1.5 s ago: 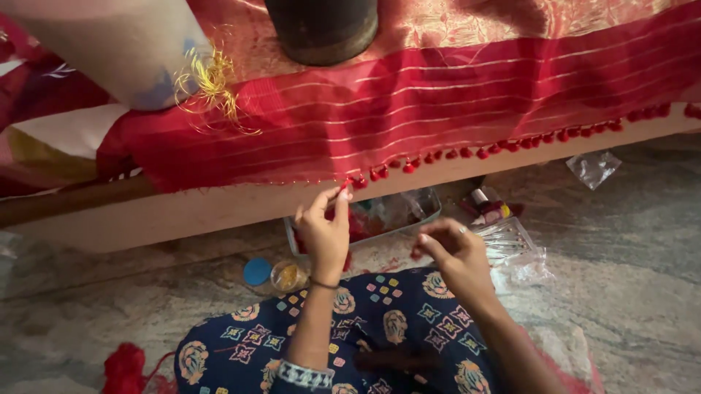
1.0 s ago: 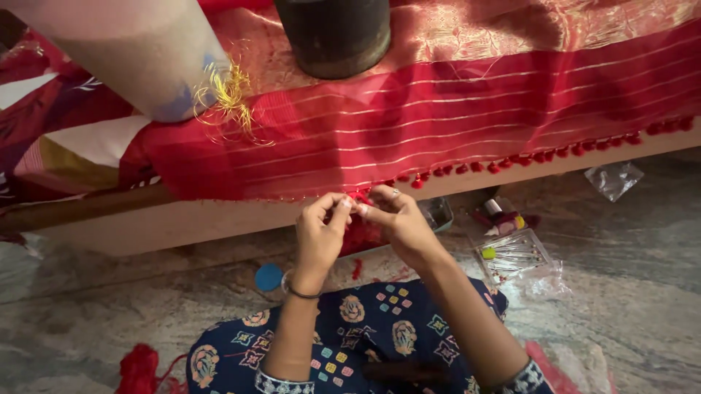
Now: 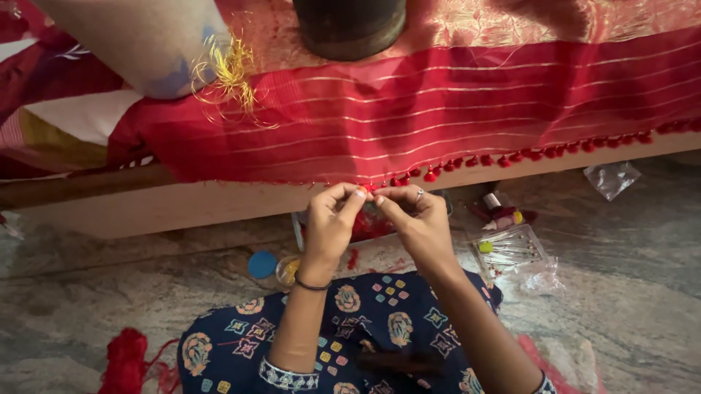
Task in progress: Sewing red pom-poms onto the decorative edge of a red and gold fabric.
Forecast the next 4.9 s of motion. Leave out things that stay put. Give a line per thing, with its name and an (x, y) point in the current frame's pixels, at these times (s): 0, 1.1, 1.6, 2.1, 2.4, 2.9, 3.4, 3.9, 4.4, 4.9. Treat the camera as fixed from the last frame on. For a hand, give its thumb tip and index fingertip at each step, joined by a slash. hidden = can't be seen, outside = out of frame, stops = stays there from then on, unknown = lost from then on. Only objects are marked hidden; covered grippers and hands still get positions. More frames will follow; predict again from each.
red thread pom-pom tassel: (368, 194) (373, 189) (366, 197) (367, 201) (366, 201) (365, 200) (358, 194) (366, 191) (376, 187) (374, 208)
left hand: (361, 190)/(369, 197) (371, 189)/(377, 191) (368, 203)/(367, 198) (367, 206)/(364, 207) (367, 207)/(366, 210) (365, 207)/(364, 206) (365, 212)/(363, 200) (356, 220)/(375, 215) (369, 201)/(373, 190) (371, 216)/(375, 211)
right hand: (380, 199)/(375, 195) (377, 191)/(372, 199) (391, 198)/(387, 180) (388, 203)/(376, 192) (389, 204)/(372, 189) (388, 202)/(374, 191) (368, 194)/(373, 186) (364, 223)/(356, 220) (417, 173)/(415, 176) (409, 226)/(390, 238)

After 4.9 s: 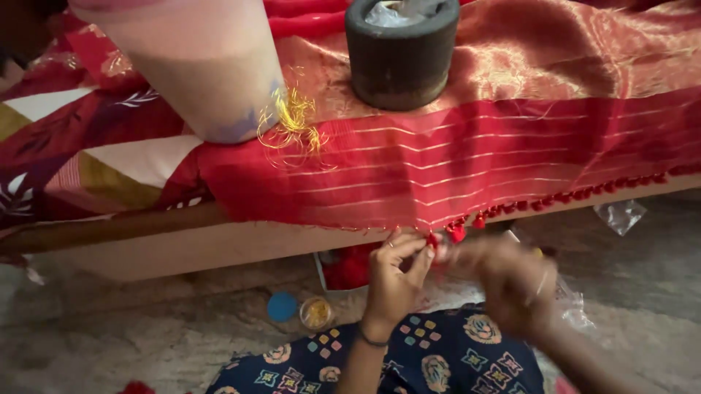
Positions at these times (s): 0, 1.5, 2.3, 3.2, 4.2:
red thread pom-pom tassel: (432, 240) (419, 226) (410, 229) (408, 233) (403, 223)
left hand: (430, 247)/(431, 242) (412, 226)/(405, 224) (405, 226)/(406, 238) (413, 239)/(412, 241) (395, 248)/(402, 240)
right hand: (480, 256)/(465, 268) (453, 260)/(450, 251) (435, 235)/(430, 239) (426, 239)/(420, 236) (420, 230)/(416, 225)

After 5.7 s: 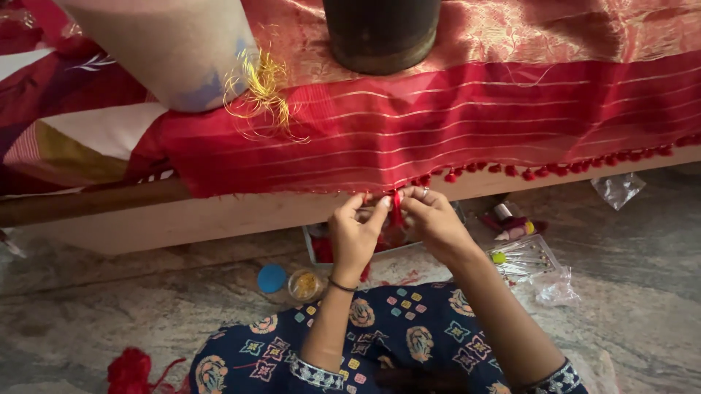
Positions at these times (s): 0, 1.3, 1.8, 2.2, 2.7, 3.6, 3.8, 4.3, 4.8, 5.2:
red thread pom-pom tassel: (396, 206) (382, 197) (382, 201) (387, 208) (392, 209) (384, 206) (386, 215) (402, 203) (401, 211) (397, 217)
dark thread snips: (418, 379) (418, 379) (418, 379) (418, 379) (418, 379) (418, 379) (418, 379) (418, 379) (418, 379) (402, 369)
left hand: (384, 200)/(381, 203) (363, 194)/(366, 188) (390, 201)/(388, 201) (384, 224)/(380, 208) (390, 202)/(401, 199) (381, 205)/(386, 206) (376, 204)/(389, 205) (379, 216)/(380, 194) (397, 201)/(408, 203) (390, 202)/(401, 199)
right hand: (401, 198)/(399, 200) (412, 217)/(413, 213) (421, 217)/(417, 212) (394, 207)/(387, 215) (408, 222)/(417, 199) (395, 223)/(394, 214) (399, 229)/(396, 218) (404, 202)/(395, 207) (401, 217)/(390, 214) (413, 377)/(414, 362)

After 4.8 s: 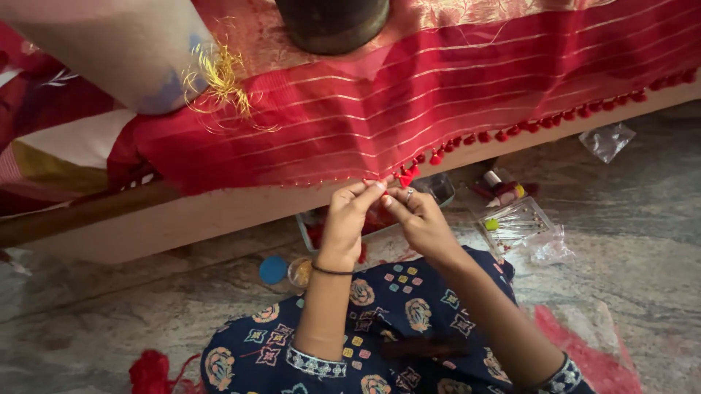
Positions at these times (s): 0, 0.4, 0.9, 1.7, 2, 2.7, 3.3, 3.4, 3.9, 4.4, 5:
red thread pom-pom tassel: (384, 194) (381, 200) (384, 200) (393, 197) (390, 198) (398, 196) (375, 194) (373, 195) (375, 188) (369, 181) (372, 181)
dark thread snips: (422, 349) (404, 347) (434, 235) (431, 201) (421, 207) (436, 290) (446, 343) stops
left hand: (379, 185)/(391, 185) (372, 186)/(383, 182) (376, 183)/(388, 180) (387, 184)/(397, 185) (384, 185)/(394, 187) (383, 189)/(395, 186) (379, 203)/(390, 202) (381, 208)/(384, 204) (375, 190)/(386, 186) (374, 189)/(375, 183) (374, 186)/(378, 185)
right hand: (385, 200)/(374, 198) (418, 354)/(419, 339) (456, 240)/(430, 228) (435, 188)/(424, 188) (428, 209)/(411, 206) (419, 211)/(407, 189) (397, 199)/(390, 193) (378, 192)/(371, 192) (379, 205)/(368, 202) (328, 112)/(325, 99) (395, 204)/(402, 200)

